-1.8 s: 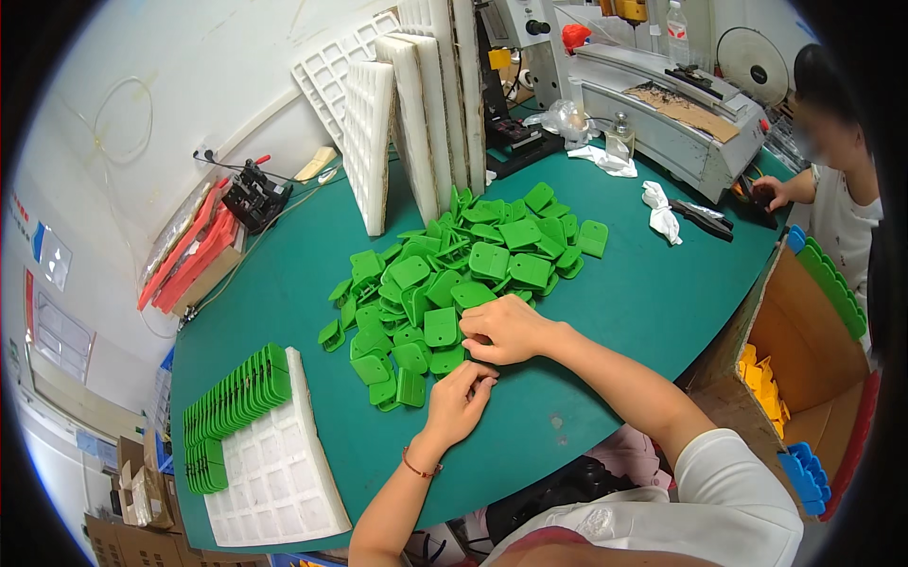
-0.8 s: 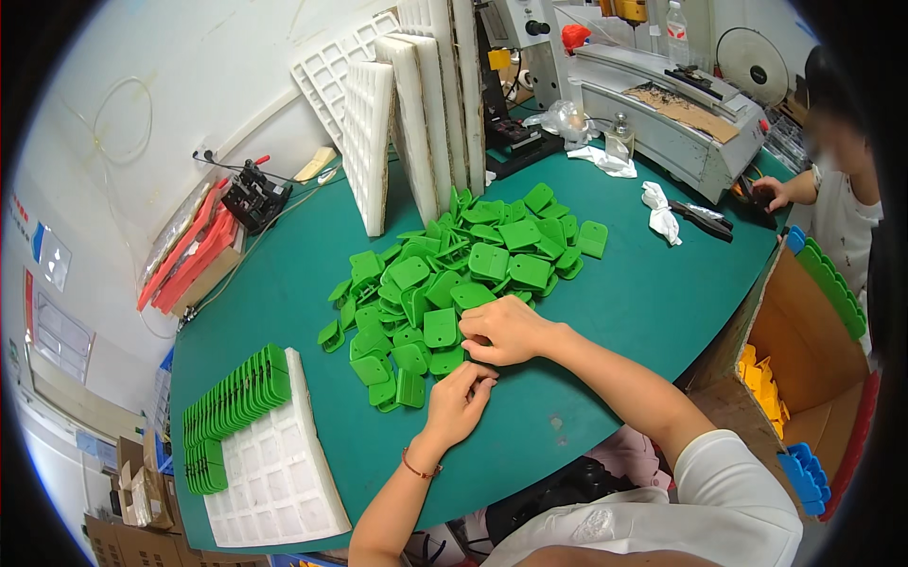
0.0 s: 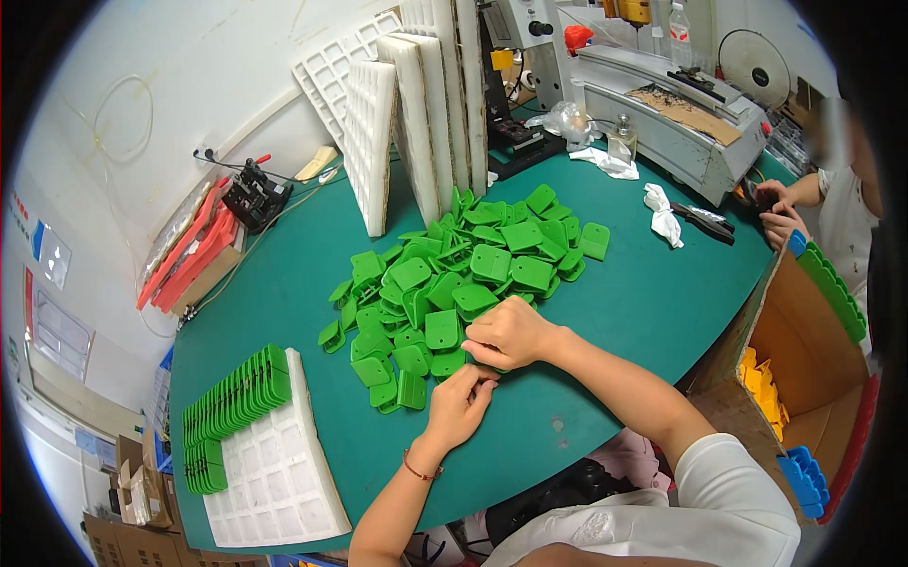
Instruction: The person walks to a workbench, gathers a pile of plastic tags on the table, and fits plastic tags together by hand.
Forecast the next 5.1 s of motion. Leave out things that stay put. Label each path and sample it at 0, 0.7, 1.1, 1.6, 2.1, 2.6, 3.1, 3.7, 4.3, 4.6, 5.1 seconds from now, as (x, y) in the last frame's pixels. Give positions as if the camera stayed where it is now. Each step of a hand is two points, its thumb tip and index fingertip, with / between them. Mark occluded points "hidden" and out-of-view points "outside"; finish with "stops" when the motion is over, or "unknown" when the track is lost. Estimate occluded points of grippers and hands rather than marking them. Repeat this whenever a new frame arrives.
green plastic clip tag: (490, 369) (487, 362) (461, 366) (454, 364) (459, 355) (460, 360) (464, 358) (467, 354) (462, 360) stops
left hand: (492, 383)/(494, 377) (477, 376)/(467, 352) (466, 383)/(443, 345) (465, 382)/(421, 349) (471, 380)/(418, 348) stops
right hand: (469, 346)/(494, 344) (479, 328)/(503, 336) (460, 340)/(481, 338) (447, 345)/(467, 362) (455, 336)/(473, 353) (455, 343)/(481, 354) (459, 341)/(490, 348) unknown

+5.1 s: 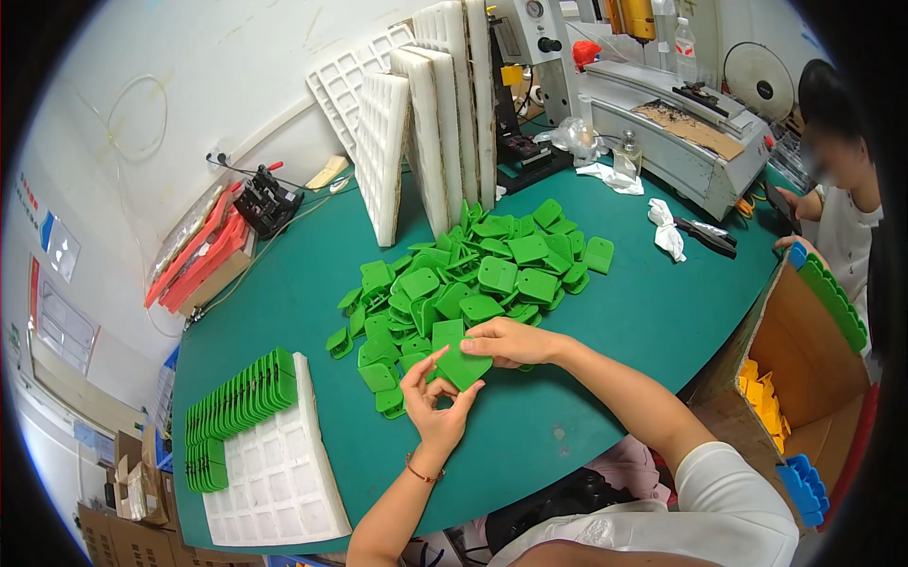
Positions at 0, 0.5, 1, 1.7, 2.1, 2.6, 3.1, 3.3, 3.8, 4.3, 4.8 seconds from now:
left hand: (479, 385)/(428, 360) (477, 384)/(427, 358) (476, 383)/(426, 357) (475, 383)/(428, 356) (480, 385)/(434, 349) (483, 389)/(446, 353) stops

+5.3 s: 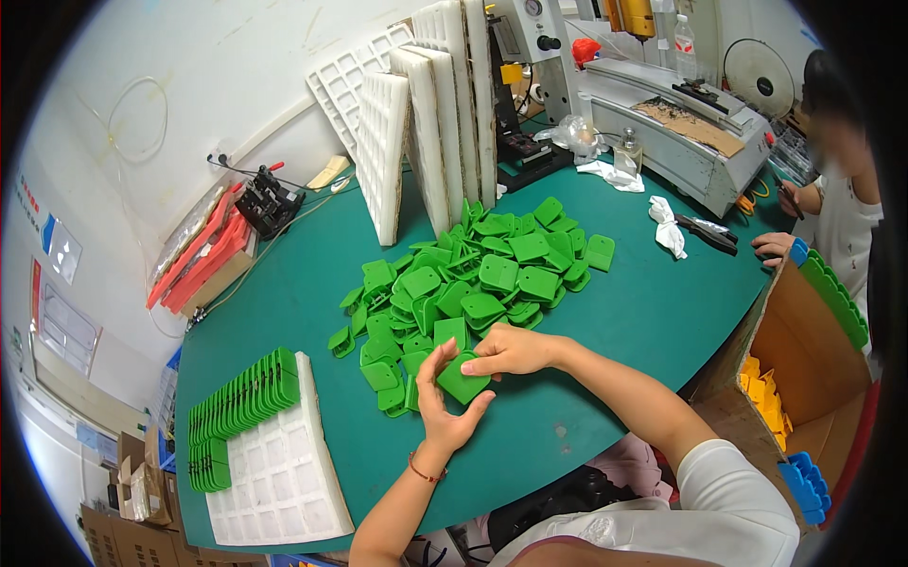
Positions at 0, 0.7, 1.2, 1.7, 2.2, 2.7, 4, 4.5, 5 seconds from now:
left hand: (492, 393)/(440, 348) (495, 403)/(448, 348) (479, 393)/(454, 347) (476, 392)/(454, 348) (476, 395)/(430, 345) (487, 407)/(454, 350) (474, 395)/(443, 346) (482, 403)/(463, 353) (477, 398)/(457, 348)

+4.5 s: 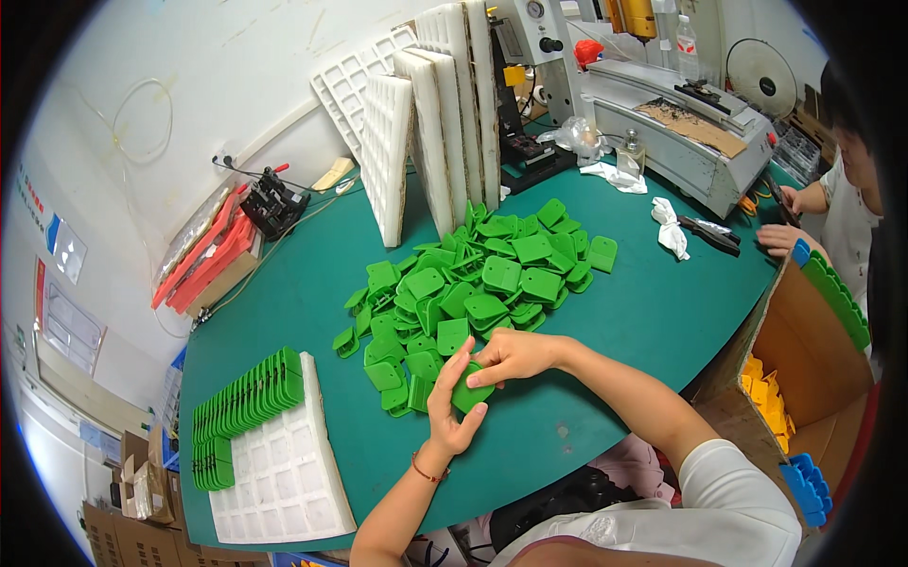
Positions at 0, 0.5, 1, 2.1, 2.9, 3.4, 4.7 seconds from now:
green plastic clip tag: (471, 388) (470, 383) (470, 382) (462, 386) (464, 384) (465, 383) (464, 340)
left hand: (485, 403)/(465, 353) (479, 398)/(460, 348) (479, 395)/(462, 350) (476, 396)/(460, 342) (478, 395)/(469, 348) (476, 394)/(470, 348) (447, 374)/(435, 345)
right hand: (470, 384)/(501, 386) (470, 386)/(504, 381) (470, 387)/(506, 381) (469, 390)/(499, 388) (469, 387)/(501, 382) (468, 386)/(505, 379) (469, 339)/(506, 335)

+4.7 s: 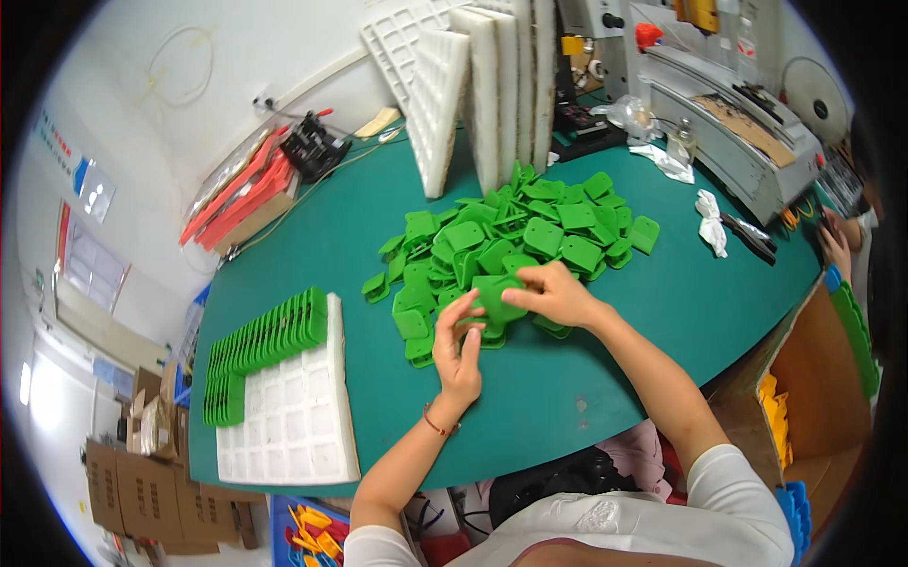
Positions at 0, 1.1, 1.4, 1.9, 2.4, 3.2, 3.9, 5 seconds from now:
green plastic clip tag: (498, 298) (511, 262) (516, 255) (526, 256) (530, 269) (539, 272) hidden hidden
left hand: (477, 330)/(469, 299) (517, 323)/(543, 292) (517, 339)/(527, 297) (524, 339)/(516, 293) (530, 346)/(526, 299) unknown
right hand: (503, 298)/(540, 299) (513, 267)/(529, 248) (518, 268)/(524, 239) (517, 265)/(524, 239) (534, 286)/(519, 258) (552, 285)/(530, 265) (510, 307)/(497, 292) (494, 347)/(477, 330)

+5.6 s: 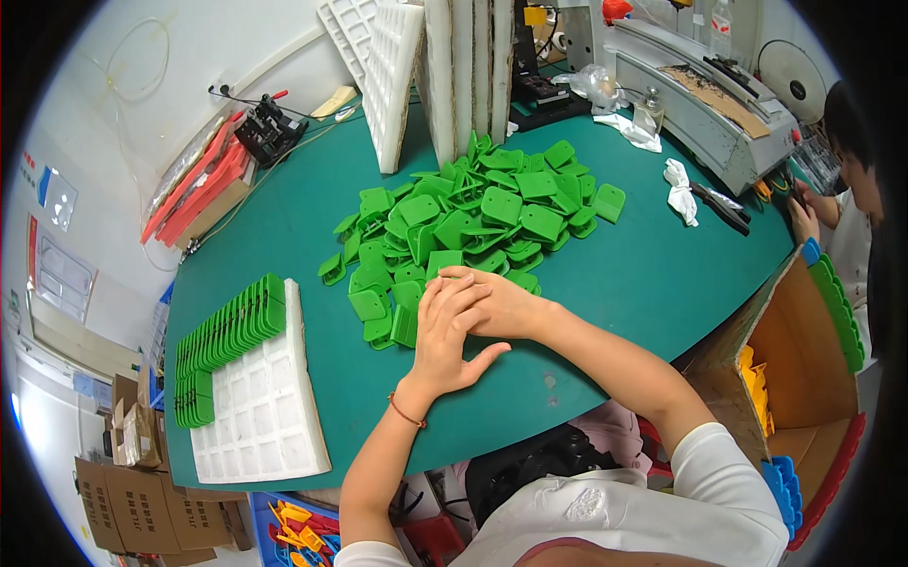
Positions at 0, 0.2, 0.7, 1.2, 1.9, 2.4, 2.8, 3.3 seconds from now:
left hand: (498, 336)/(490, 315) (497, 335)/(489, 317) (487, 328)/(479, 313) (424, 293)/(412, 271) (412, 283)/(410, 266) (425, 291)/(412, 259) stops
right hand: (460, 322)/(451, 318) (460, 324)/(446, 321) (456, 334)/(441, 325) (446, 325)/(426, 285) (447, 324)/(417, 280) unknown

